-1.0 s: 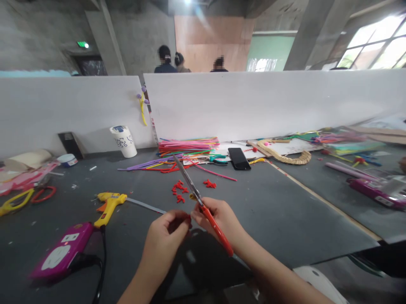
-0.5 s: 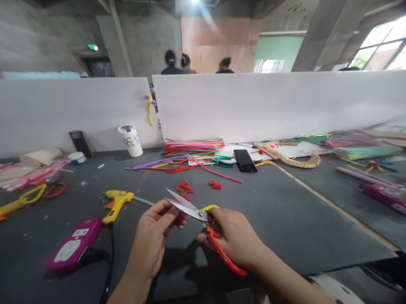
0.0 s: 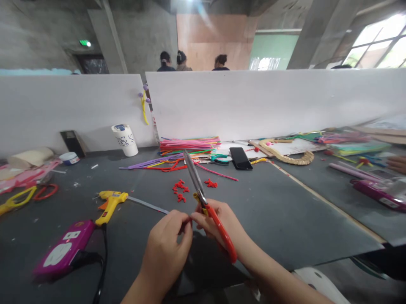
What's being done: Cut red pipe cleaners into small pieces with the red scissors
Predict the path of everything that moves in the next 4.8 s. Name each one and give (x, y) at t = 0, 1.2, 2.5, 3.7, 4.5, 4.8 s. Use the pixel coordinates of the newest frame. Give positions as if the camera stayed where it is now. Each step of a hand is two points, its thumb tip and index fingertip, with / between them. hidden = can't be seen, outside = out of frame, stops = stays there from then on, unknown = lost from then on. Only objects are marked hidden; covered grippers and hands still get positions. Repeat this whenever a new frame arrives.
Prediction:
red-handled scissors: (206, 207) (202, 199) (197, 211) (196, 211) (202, 202) (203, 195)
small red pipe cleaner piece: (191, 219) (191, 213) (165, 194) (165, 193) (178, 198) (192, 211)
left hand: (188, 225)/(193, 229) (195, 212)/(193, 217) (167, 192)/(169, 192) (166, 192)/(168, 190) (177, 198)/(177, 199) (193, 213)/(193, 217)
right hand: (195, 218)/(198, 222) (196, 207)/(198, 210) (194, 219)/(206, 218) (194, 219)/(206, 220) (196, 211)/(204, 219) (196, 209)/(197, 210)

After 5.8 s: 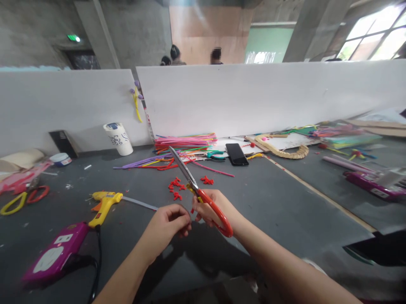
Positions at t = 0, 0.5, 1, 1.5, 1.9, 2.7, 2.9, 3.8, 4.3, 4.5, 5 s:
red-handled scissors: (199, 193) (197, 195) (195, 197) (196, 207) (196, 211) (195, 211) (196, 211) (194, 211) (199, 196) (195, 198) (201, 195)
small red pipe cleaner piece: (190, 219) (190, 215) (191, 217) (167, 194) (162, 197) (163, 196) (163, 196) (164, 196) (190, 213) stops
left hand: (193, 217)/(191, 221) (190, 214)/(196, 219) (194, 218)/(194, 221) (168, 198)/(168, 197) (161, 196)/(162, 194) (163, 198)/(165, 197) (163, 197)/(166, 195) (165, 198)/(166, 195) (187, 215)/(190, 220) (189, 219)/(191, 221) (191, 213)/(194, 221)
right hand: (196, 209)/(195, 210) (197, 211)/(196, 214) (197, 212)/(196, 215) (191, 221)/(199, 209) (192, 223)/(202, 214) (190, 222)/(202, 217) (190, 221)/(203, 217) (191, 220)/(203, 220) (192, 209)/(193, 211) (196, 214)/(195, 215) (193, 210)/(195, 213)

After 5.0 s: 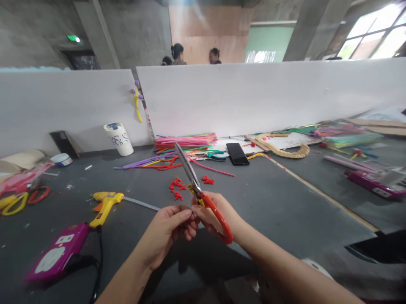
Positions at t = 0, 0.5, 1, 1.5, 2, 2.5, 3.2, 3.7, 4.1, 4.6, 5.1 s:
red-handled scissors: (202, 195) (205, 190) (203, 191) (204, 191) (202, 195) (201, 196) (201, 196) (204, 195) (202, 211) (200, 216) (202, 215)
small red pipe cleaner piece: (193, 214) (185, 208) (189, 209) (189, 206) (191, 211) (192, 216) (192, 214) (191, 212) (173, 196) (169, 198) (170, 196)
left hand: (193, 213)/(195, 221) (186, 205)/(187, 222) (189, 210)/(191, 215) (185, 212)/(189, 217) (188, 216)/(194, 221) (192, 215)/(193, 218) (191, 214)/(193, 216) (191, 213)/(191, 215) (173, 201)/(175, 202) (169, 201)/(170, 199) (169, 200)/(169, 198)
right hand: (194, 210)/(196, 213) (196, 204)/(198, 207) (191, 203)/(195, 208) (194, 204)/(194, 206) (195, 209)/(195, 210) (194, 212)/(195, 212) (195, 211)/(196, 212) (194, 205)/(197, 209) (193, 226)/(205, 216) (192, 230)/(206, 221) (192, 230)/(204, 222)

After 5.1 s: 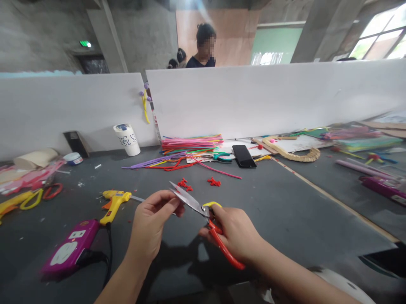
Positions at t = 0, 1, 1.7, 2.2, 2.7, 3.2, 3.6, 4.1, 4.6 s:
red-handled scissors: (209, 216) (207, 218) (207, 206) (194, 220) (199, 204) (205, 203) (209, 198) (215, 189) (206, 191)
left hand: (178, 200)/(178, 198) (178, 200)/(179, 199) (175, 198)/(174, 197) (207, 182)/(206, 182) (187, 171)/(187, 172) (181, 194)/(179, 199) (167, 188)/(164, 196) (180, 221)/(181, 224) (183, 200)/(186, 204)
right hand: (200, 231)/(211, 223) (200, 231)/(212, 224) (204, 216)/(216, 216) (200, 230)/(206, 224) (204, 215)/(210, 206) (210, 212)/(211, 200) (213, 206)/(216, 195) (214, 198)/(219, 191) (209, 198)/(212, 190)

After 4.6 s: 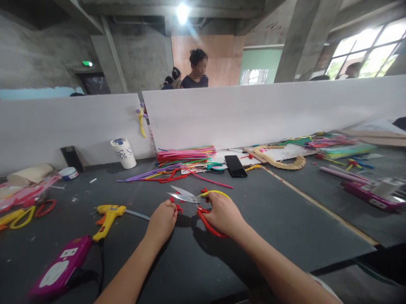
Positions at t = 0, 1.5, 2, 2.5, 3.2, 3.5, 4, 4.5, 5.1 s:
red-handled scissors: (199, 202) (196, 209) (198, 221) (197, 212) (197, 213) (194, 217) (196, 211) (195, 220) (193, 221)
small red pipe cleaner piece: (176, 206) (190, 219) (169, 202) (167, 201) (169, 201) (170, 201) (168, 201) (165, 201) (162, 202)
left hand: (177, 213)/(179, 216) (190, 222)/(189, 222) (168, 204)/(166, 205) (168, 204)/(167, 204) (169, 203)/(168, 202) (169, 204)/(169, 203) (167, 202)/(167, 202) (166, 203)/(165, 202) (165, 204)/(164, 201)
right hand: (201, 209)/(204, 201) (194, 221)/(196, 222) (190, 234)/(201, 228) (193, 227)/(196, 225) (191, 223)/(201, 225) (188, 228)/(198, 227) (192, 221)/(200, 228) (190, 229)/(200, 226) (190, 232)/(199, 227)

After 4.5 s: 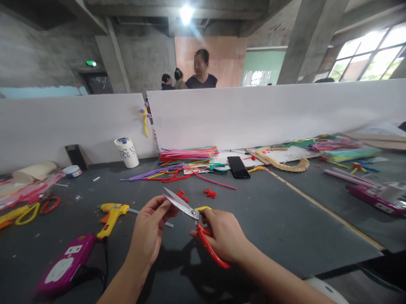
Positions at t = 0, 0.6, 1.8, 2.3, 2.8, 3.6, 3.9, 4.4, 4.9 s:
red-handled scissors: (199, 220) (197, 221) (196, 221) (196, 221) (197, 222) (205, 209) (201, 210) stops
small red pipe cleaner piece: (170, 200) (167, 201) (167, 199) (166, 200) (168, 199) (198, 226) (196, 225) (195, 227) (194, 224)
left hand: (171, 202)/(170, 201) (170, 203)/(169, 200) (169, 203)/(169, 200) (169, 202)/(169, 199) (170, 201)/(169, 199) (200, 227)/(201, 228) (195, 228)/(197, 229) (194, 228)/(199, 227) (193, 225)/(196, 225)
right hand: (195, 229)/(204, 226) (194, 232)/(203, 227) (192, 231)/(203, 230) (192, 231)/(203, 230) (192, 230)/(204, 232) (204, 224)/(204, 225) (203, 227)/(202, 226) (202, 226)/(203, 225) (199, 224)/(204, 226)

